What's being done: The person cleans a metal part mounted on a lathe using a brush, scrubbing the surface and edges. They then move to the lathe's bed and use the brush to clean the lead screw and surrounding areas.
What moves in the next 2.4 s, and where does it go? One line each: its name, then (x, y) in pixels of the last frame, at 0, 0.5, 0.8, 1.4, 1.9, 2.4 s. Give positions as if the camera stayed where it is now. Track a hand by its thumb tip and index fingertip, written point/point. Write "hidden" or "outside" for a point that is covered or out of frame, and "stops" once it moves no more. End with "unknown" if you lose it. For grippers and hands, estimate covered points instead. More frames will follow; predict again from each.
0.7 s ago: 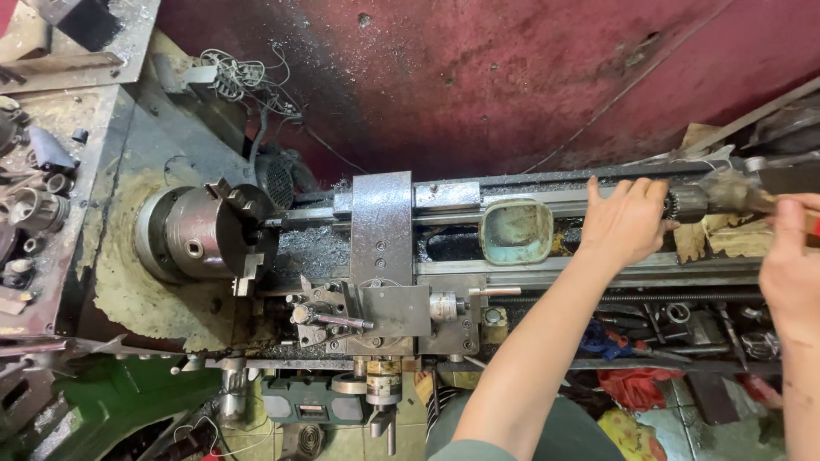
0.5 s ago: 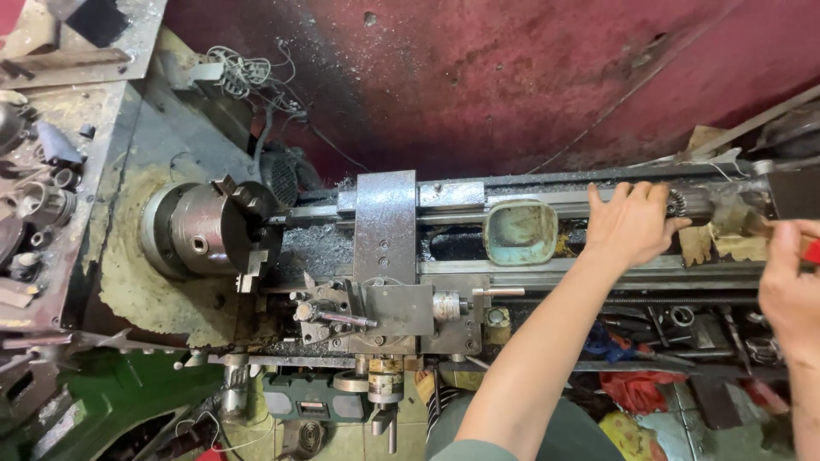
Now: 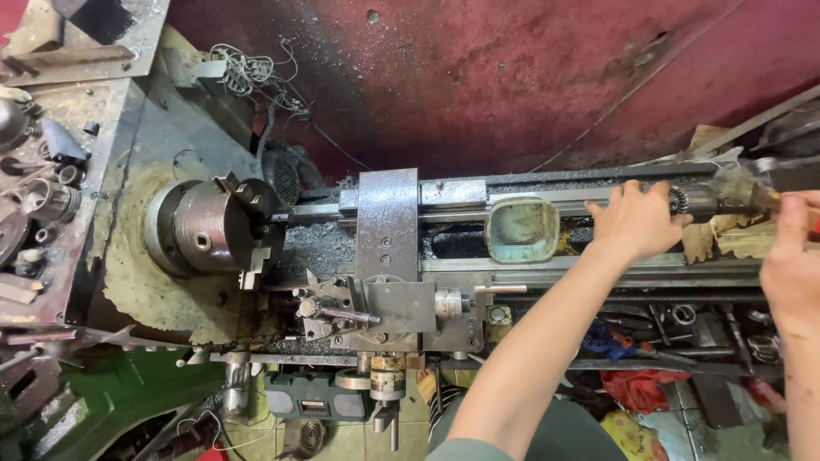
red-handled brush: (765, 199) (753, 249) (707, 275) (603, 289) (658, 285) (554, 285)
left hand: (691, 216)/(664, 198) (602, 257)/(582, 220) (505, 294)/(503, 260) (467, 312)/(462, 288) (451, 317)/(451, 295) (452, 319)/(447, 296)
right hand: (795, 199)/(789, 202) (779, 244)/(775, 248) (710, 272)/(712, 270) (602, 294)/(603, 283) (656, 286)/(663, 280) (557, 291)/(553, 282)

